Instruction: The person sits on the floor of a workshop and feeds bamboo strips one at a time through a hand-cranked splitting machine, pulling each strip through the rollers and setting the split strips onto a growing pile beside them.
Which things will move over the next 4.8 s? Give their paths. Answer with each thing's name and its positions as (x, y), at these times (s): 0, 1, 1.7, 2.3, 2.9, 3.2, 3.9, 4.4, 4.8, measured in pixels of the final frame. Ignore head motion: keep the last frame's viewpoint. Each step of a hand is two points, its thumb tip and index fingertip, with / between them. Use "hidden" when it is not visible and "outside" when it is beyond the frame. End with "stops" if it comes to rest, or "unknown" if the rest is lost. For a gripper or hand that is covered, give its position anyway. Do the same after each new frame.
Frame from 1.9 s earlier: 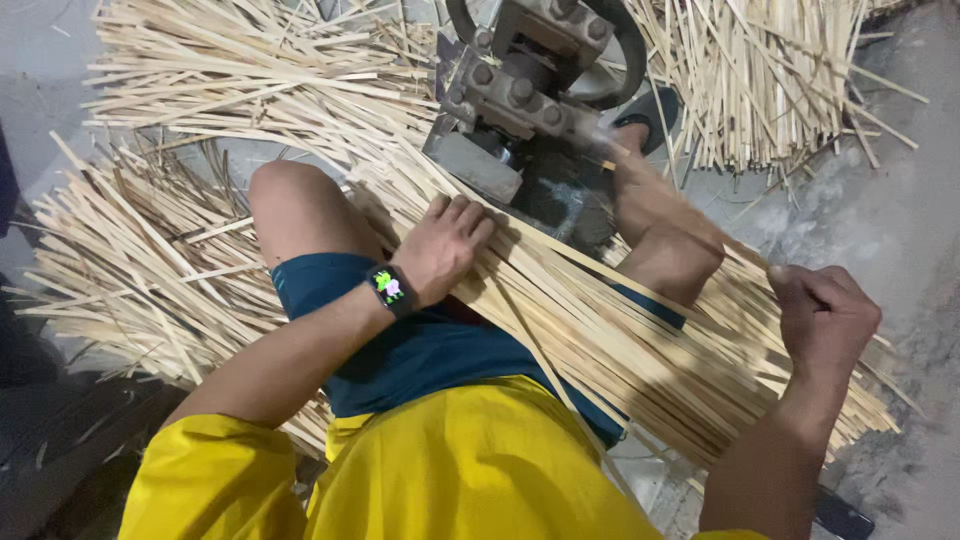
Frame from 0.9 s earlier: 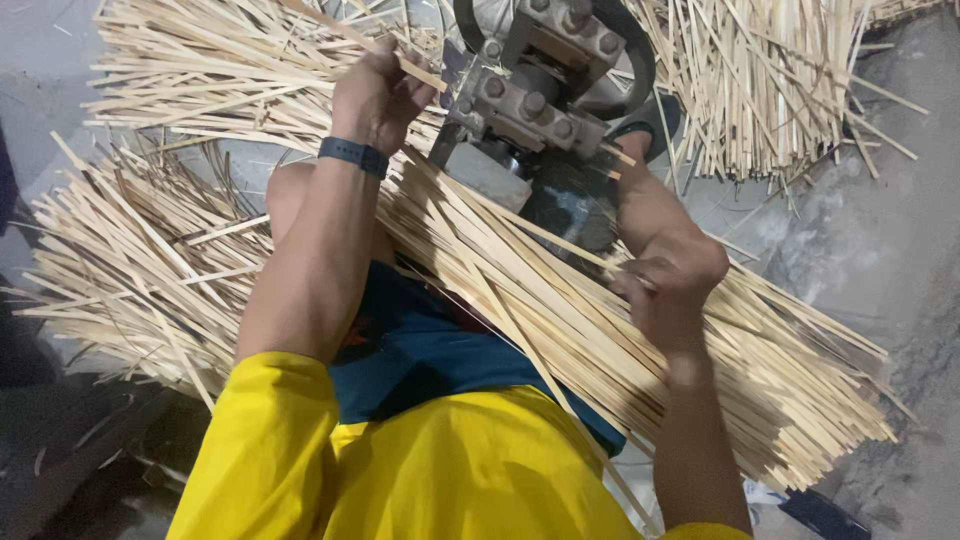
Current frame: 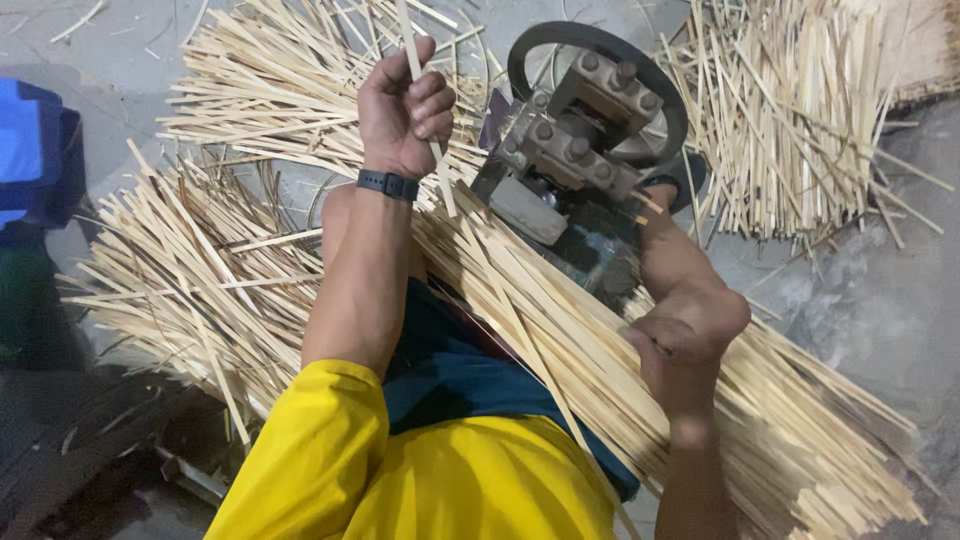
bunch of split bamboo strips: (426, 105) (448, 134) (440, 129) (429, 136) (430, 137) (429, 139) (429, 137) (414, 124) (312, 97)
thin bamboo strip: (645, 337) (761, 291) hidden hidden hidden hidden hidden hidden hidden
thin bamboo strip: hidden hidden (786, 318) (628, 207) hidden hidden hidden hidden hidden
thin bamboo strip: hidden hidden hidden (632, 318) (780, 320) (713, 268) hidden hidden hidden
thin bamboo strip: hidden hidden hidden hidden hidden hidden (783, 323) (612, 213) hidden
left hand: (400, 53)/(424, 46) (455, 76)/(465, 93) (446, 79)/(450, 89) (438, 83)/(441, 92) (442, 84)/(445, 91) (441, 86)/(445, 90) (443, 86)/(445, 88) (389, 57)/(416, 66) (295, 48)/(304, 48)
right hand: (628, 336)/(640, 338) (680, 275)/(688, 260) (733, 281)/(737, 278) (607, 306)/(609, 301) (746, 291)/(751, 305) (618, 288)/(626, 270) (761, 316)/(770, 309) (688, 263)/(699, 249) (606, 330)/(611, 325)

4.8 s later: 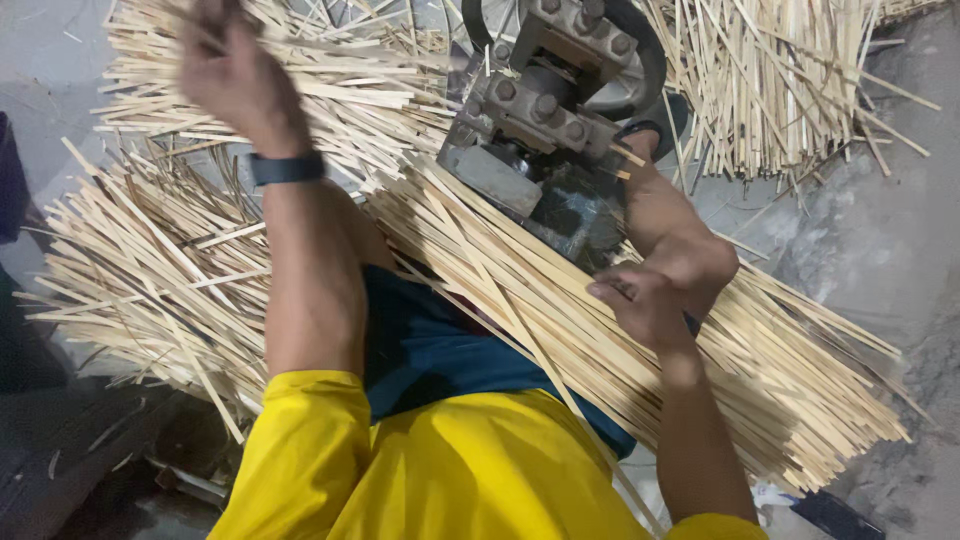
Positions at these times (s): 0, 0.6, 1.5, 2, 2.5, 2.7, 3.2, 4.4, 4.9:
bunch of split bamboo strips: (233, 52) (160, 34) (363, 83) (317, 68) (364, 84) (361, 85) (357, 88) stops
thin bamboo strip: (622, 293) (697, 280) (610, 171) hidden hidden hidden hidden hidden hidden
thin bamboo strip: hidden hidden hidden (709, 275) (701, 227) (612, 161) hidden hidden hidden
thin bamboo strip: hidden hidden hidden hidden hidden hidden hidden (760, 256) (593, 153)
left hand: outside outside/(119, 1) (364, 9)/(398, 25) (238, 6)/(313, 42) (349, 8)/(376, 36) (350, 8)/(367, 40) (349, 11)/(368, 43) (360, 9)/(367, 46) (359, 14)/(360, 46)
right hand: (591, 288)/(595, 282) (689, 267)/(693, 267) (680, 220)/(686, 211) (703, 263)/(705, 274) (644, 222)/(651, 215) (591, 262)/(599, 247) (764, 257)/(767, 254) (713, 210)/(701, 218) (565, 278)/(572, 270)

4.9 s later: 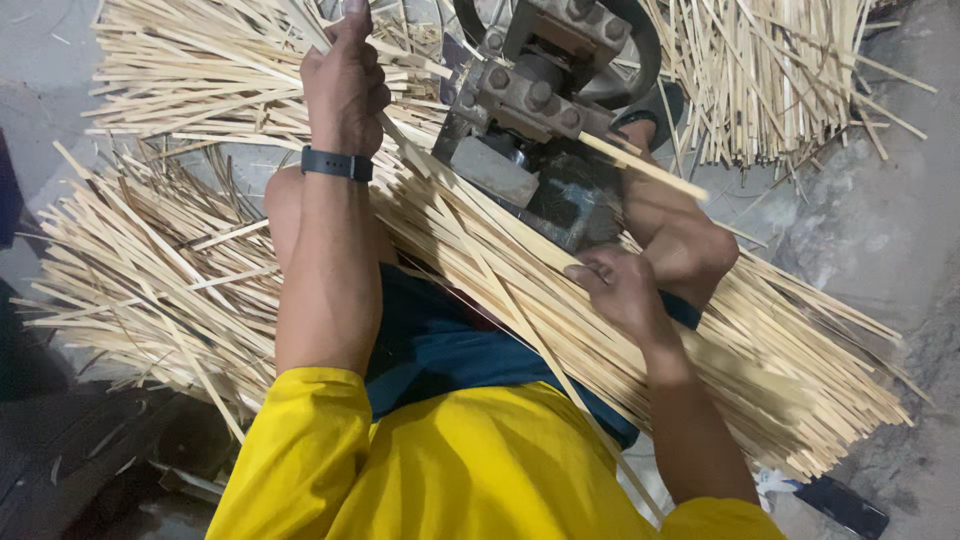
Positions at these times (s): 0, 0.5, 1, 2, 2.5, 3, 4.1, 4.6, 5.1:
thin bamboo strip: (607, 282) (729, 268) (727, 218) hidden hidden hidden hidden hidden hidden
thin bamboo strip: hidden hidden hidden (777, 241) (655, 170) hidden hidden hidden hidden
thin bamboo strip: hidden hidden hidden hidden hidden (662, 274) (583, 142) hidden hidden
thin bamboo strip: hidden hidden hidden hidden hidden hidden (640, 261) (768, 237) (589, 145)
left hand: (355, 4)/(357, 38) (356, 2)/(354, 37) (361, 1)/(371, 16) (368, 4)/(375, 22) (376, 13)/(381, 29) (378, 17)/(380, 33) (363, 8)/(378, 29) (366, 8)/(378, 25) (356, 3)/(373, 27)
right hand: (567, 268)/(574, 261) (707, 245)/(701, 258) (617, 212)/(627, 193) (745, 236)/(752, 230) (601, 249)/(608, 230) (633, 267)/(652, 271) (616, 253)/(625, 245) (704, 215)/(708, 215) (595, 254)/(608, 246)

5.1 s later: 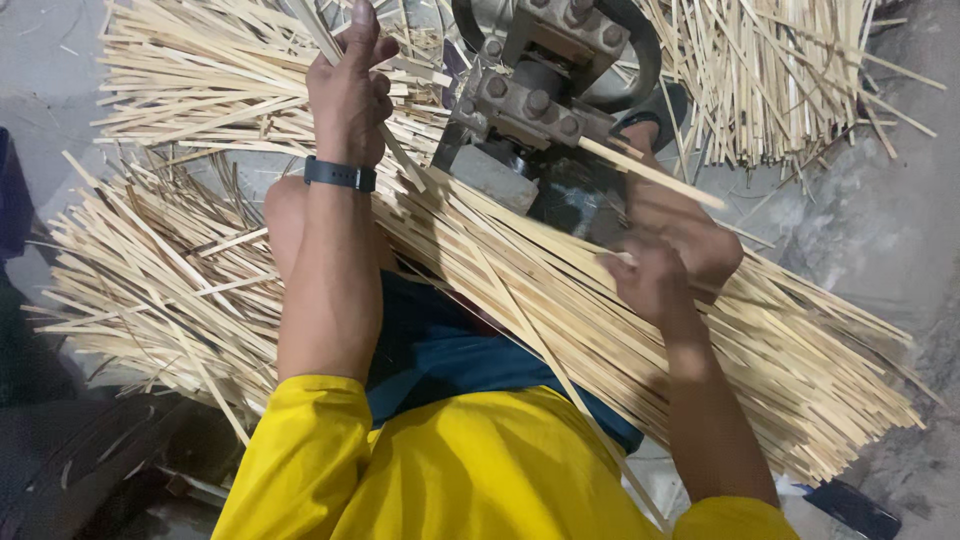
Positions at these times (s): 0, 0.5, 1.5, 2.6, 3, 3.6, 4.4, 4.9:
bunch of split bamboo strips: (354, 85) (365, 83) (330, 76) (357, 96) (364, 90) (344, 83) (361, 86) (366, 83)
thin bamboo strip: (622, 261) (772, 237) hidden hidden hidden hidden hidden hidden
thin bamboo strip: hidden hidden (715, 268) (598, 153) (378, 45) hidden hidden hidden
thin bamboo strip: hidden hidden hidden hidden (640, 279) (746, 268) (593, 147) hidden
thin bamboo strip: hidden hidden hidden hidden hidden hidden (639, 272) (779, 252)
left hand: (359, 9)/(377, 33) (374, 13)/(384, 32) (292, 24)/(323, 21) (374, 27)/(370, 62) (374, 39)/(376, 47) (312, 13)/(340, 17) (340, 19)/(347, 33) (349, 12)/(369, 32)
right hand: (599, 256)/(613, 247) (670, 198)/(671, 192) (702, 257)/(703, 256) (626, 244)/(634, 230) (620, 269)/(623, 262) (747, 267)/(744, 270) (607, 265)/(609, 266) (719, 221)/(723, 227)

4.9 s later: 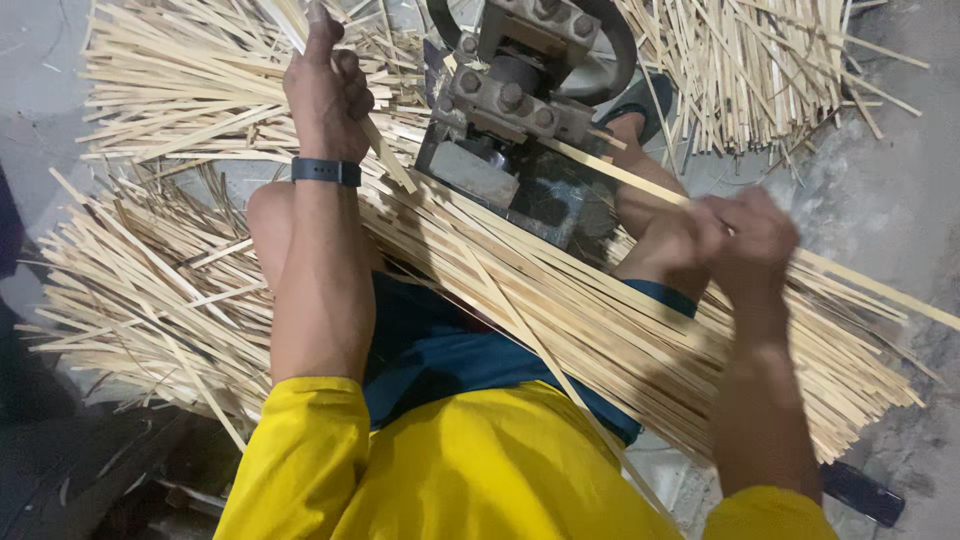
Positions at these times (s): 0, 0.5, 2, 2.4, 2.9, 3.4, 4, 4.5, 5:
thin bamboo strip: (758, 233) (569, 136) hidden hidden hidden hidden hidden hidden hidden
thin bamboo strip: hidden hidden (721, 291) (735, 280) (755, 234) (589, 155) hidden hidden hidden
thin bamboo strip: hidden hidden hidden hidden hidden hidden (732, 290) (731, 229) (564, 136)
left hand: (316, 11)/(339, 32) (330, 11)/(357, 31) (325, 13)/(343, 40) (334, 16)/(345, 43) (346, 14)/(354, 39) (348, 15)/(354, 41) (336, 16)/(348, 45) (334, 15)/(346, 38) (343, 27)/(348, 47)
right hand: (697, 204)/(702, 210) (576, 262)/(582, 258) (701, 290)/(704, 285) (724, 261)/(725, 263) (692, 181)/(693, 191) (789, 285)/(795, 246) (709, 277)/(712, 270) (596, 169)/(593, 153) (580, 265)/(592, 253)

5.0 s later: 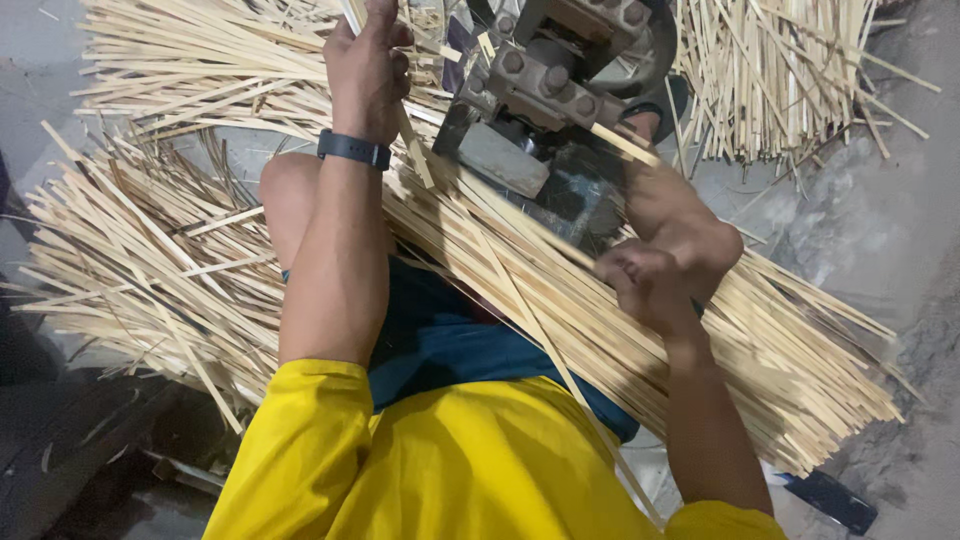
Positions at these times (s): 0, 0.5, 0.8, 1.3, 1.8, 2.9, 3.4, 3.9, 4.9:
bunch of split bamboo strips: (378, 69) (381, 68) (378, 67) (373, 67) (376, 64) (379, 66) (374, 68) (368, 62) (736, 156)
thin bamboo strip: hidden (662, 266) (736, 269) (752, 211) hidden hidden hidden hidden hidden
thin bamboo strip: hidden hidden hidden (642, 256) (736, 270) hidden hidden hidden hidden
thin bamboo strip: hidden hidden hidden hidden hidden (647, 280) (746, 266) (777, 251) (810, 216)
left hand: outside/(384, 18) outside/(387, 18) outside/(384, 21) outside/(386, 15) outside/(394, 2) outside/(380, 20) outside/(376, 15) outside/(377, 16) (685, 231)/(692, 221)
right hand: (604, 265)/(617, 254) (639, 258)/(643, 263) (736, 255)/(731, 259) (655, 199)/(669, 177) (712, 253)/(709, 258) (617, 265)/(631, 255) (759, 254)/(754, 263) (781, 249)/(785, 254) (863, 196)/(861, 189)

